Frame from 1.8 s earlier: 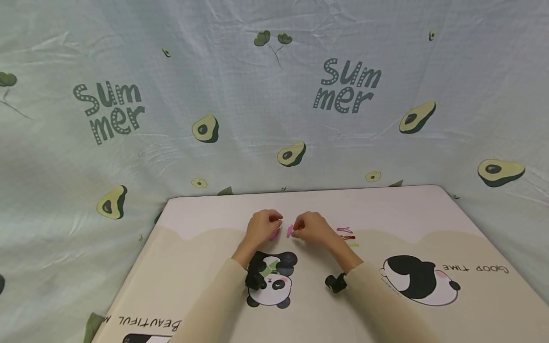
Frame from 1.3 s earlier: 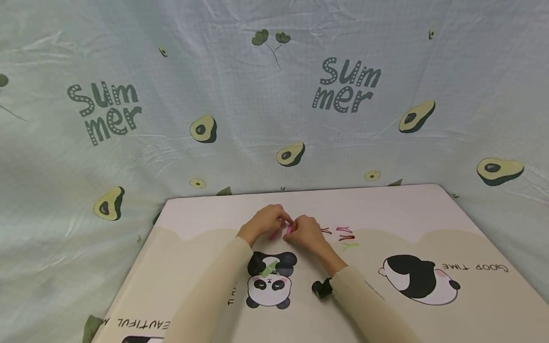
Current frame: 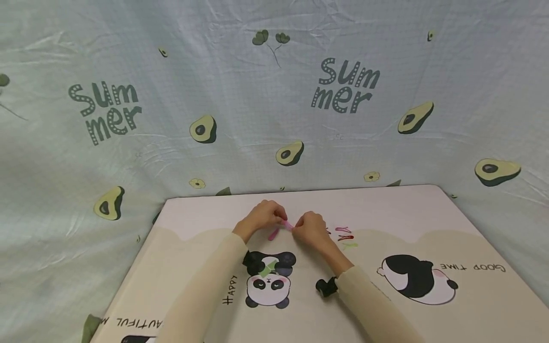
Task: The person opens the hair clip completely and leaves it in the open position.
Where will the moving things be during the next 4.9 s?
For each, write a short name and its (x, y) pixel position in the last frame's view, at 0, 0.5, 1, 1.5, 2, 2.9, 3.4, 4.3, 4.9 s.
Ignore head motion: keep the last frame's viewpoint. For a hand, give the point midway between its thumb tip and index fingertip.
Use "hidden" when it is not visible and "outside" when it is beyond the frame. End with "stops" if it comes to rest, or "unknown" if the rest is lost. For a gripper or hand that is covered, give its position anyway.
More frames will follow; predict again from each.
pink snap hair clip: (288, 226) (294, 218) (304, 223) (308, 227) (307, 226) (307, 232) stops
left hand: (282, 221) (286, 217) (294, 222) (297, 229) (297, 228) (297, 235) stops
right hand: (292, 230) (299, 222) (310, 227) (314, 230) (315, 228) (314, 233) stops

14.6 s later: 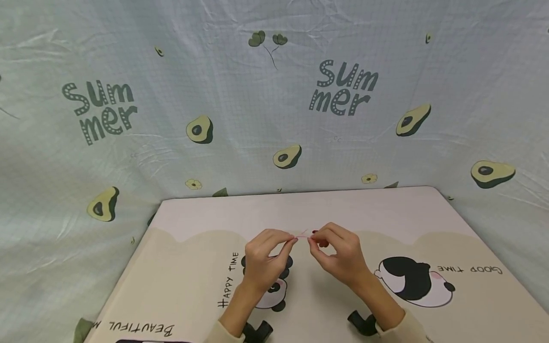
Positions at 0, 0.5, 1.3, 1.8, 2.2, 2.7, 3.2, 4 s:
pink snap hair clip: (302, 236) (303, 235) (301, 236) (301, 236) (302, 236) (303, 236) (316, 232) (321, 241)

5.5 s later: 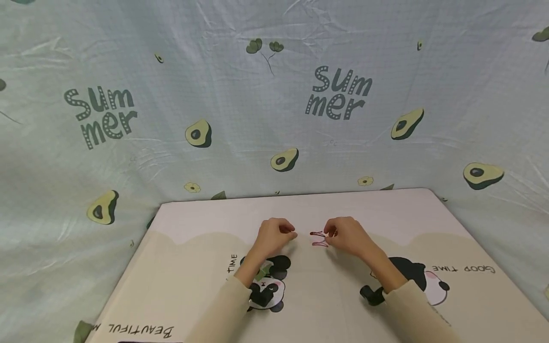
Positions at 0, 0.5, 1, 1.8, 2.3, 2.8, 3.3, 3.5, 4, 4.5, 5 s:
pink snap hair clip: (268, 238) (268, 238) (268, 238) (269, 237) (269, 238) (271, 231) (284, 232) (289, 234) (298, 235) (300, 237) (297, 240)
left hand: (291, 233) (257, 231) (259, 241) (262, 241) (261, 240) (264, 235) (276, 237) (281, 238) (289, 237) stops
right hand: (322, 237) (295, 230) (272, 229) (272, 234) (271, 233) (274, 227) (286, 227) (292, 231) (304, 232) (305, 235) (303, 240)

